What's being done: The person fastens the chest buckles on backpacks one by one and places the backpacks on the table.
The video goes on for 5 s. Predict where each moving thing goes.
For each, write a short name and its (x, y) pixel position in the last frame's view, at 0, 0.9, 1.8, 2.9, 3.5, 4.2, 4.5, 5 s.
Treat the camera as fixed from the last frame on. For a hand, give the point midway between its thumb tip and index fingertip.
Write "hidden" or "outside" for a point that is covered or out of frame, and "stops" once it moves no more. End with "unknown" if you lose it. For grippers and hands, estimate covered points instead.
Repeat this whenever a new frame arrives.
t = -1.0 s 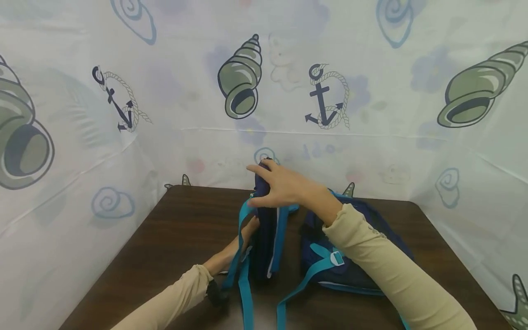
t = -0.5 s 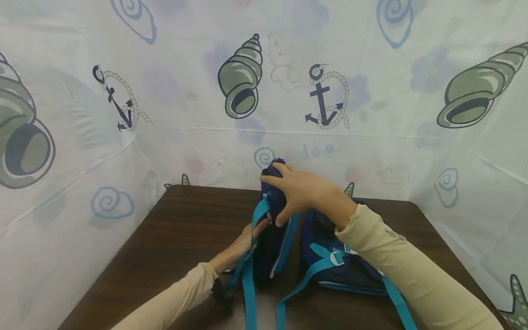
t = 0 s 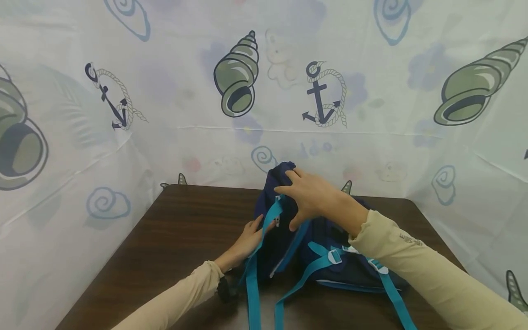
navy backpack with teal straps: (278, 223) (259, 224) (242, 228) stops
left hand: (262, 218) (243, 221) (229, 231) (200, 229) (188, 243) (182, 261) (182, 248) (197, 213)
right hand: (274, 207) (270, 218) (255, 243) (249, 235) (240, 239) (243, 236) (243, 235) (242, 231)

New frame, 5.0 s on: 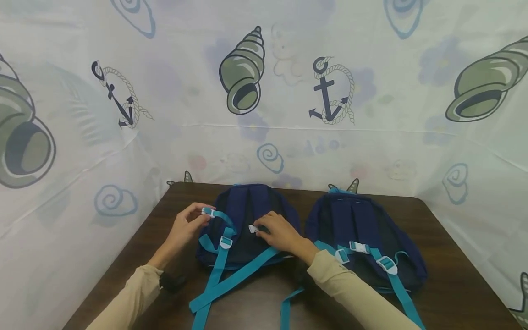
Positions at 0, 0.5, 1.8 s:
left hand: (203, 212) (228, 207) (243, 223)

